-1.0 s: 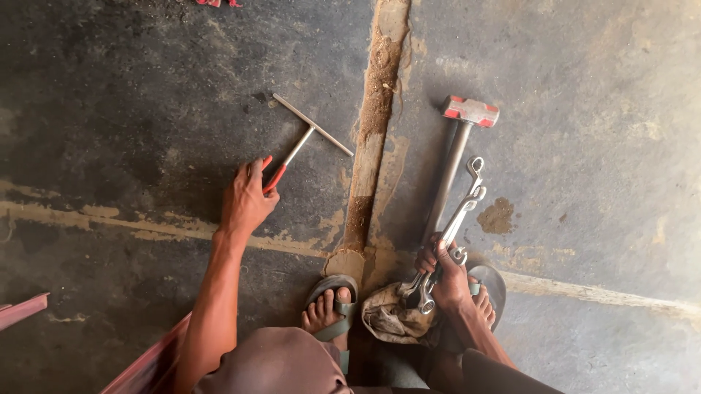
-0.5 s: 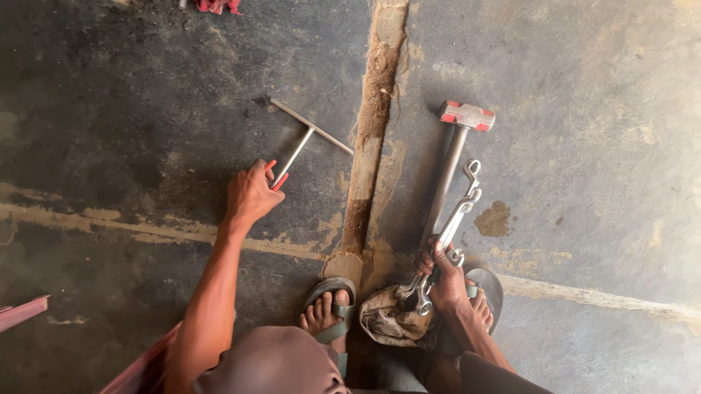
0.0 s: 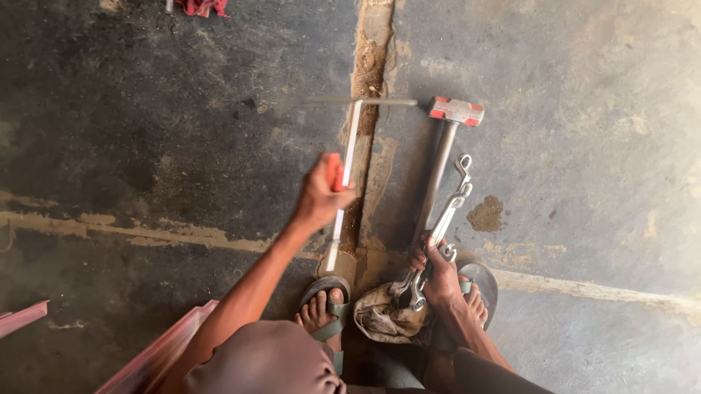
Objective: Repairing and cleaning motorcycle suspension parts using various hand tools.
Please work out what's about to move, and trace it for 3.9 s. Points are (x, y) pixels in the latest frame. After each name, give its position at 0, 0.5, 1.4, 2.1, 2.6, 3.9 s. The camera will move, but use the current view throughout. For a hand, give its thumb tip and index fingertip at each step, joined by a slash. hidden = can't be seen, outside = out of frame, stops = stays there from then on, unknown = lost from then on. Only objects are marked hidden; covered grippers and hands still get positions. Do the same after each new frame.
T-handle socket wrench: (349, 159) (401, 162) (394, 159) (398, 154) (301, 161) (284, 182)
red-handled pliers: (335, 175) (401, 181) (403, 183) (394, 166) (292, 171) (282, 203)
red-headed hammer with steel handle: (442, 153) (442, 153) (442, 153) (425, 146) (325, 158) (295, 157)
bunch of steel ring spanners: (440, 230) (440, 235) (433, 240) (458, 257) (382, 285) (567, 197)
dirty brown rag: (387, 314) (387, 314) (387, 314) (387, 314) (360, 317) (479, 216)
left hand: (349, 189)/(338, 177) (400, 193)/(394, 179) (417, 200)/(394, 171) (405, 180)/(392, 172) (318, 182)/(303, 180) (296, 205)/(282, 197)
right hand: (431, 241)/(425, 241) (431, 246)/(424, 243) (427, 252)/(417, 251) (445, 273)/(437, 268) (373, 314)/(371, 303) (531, 246)/(524, 242)

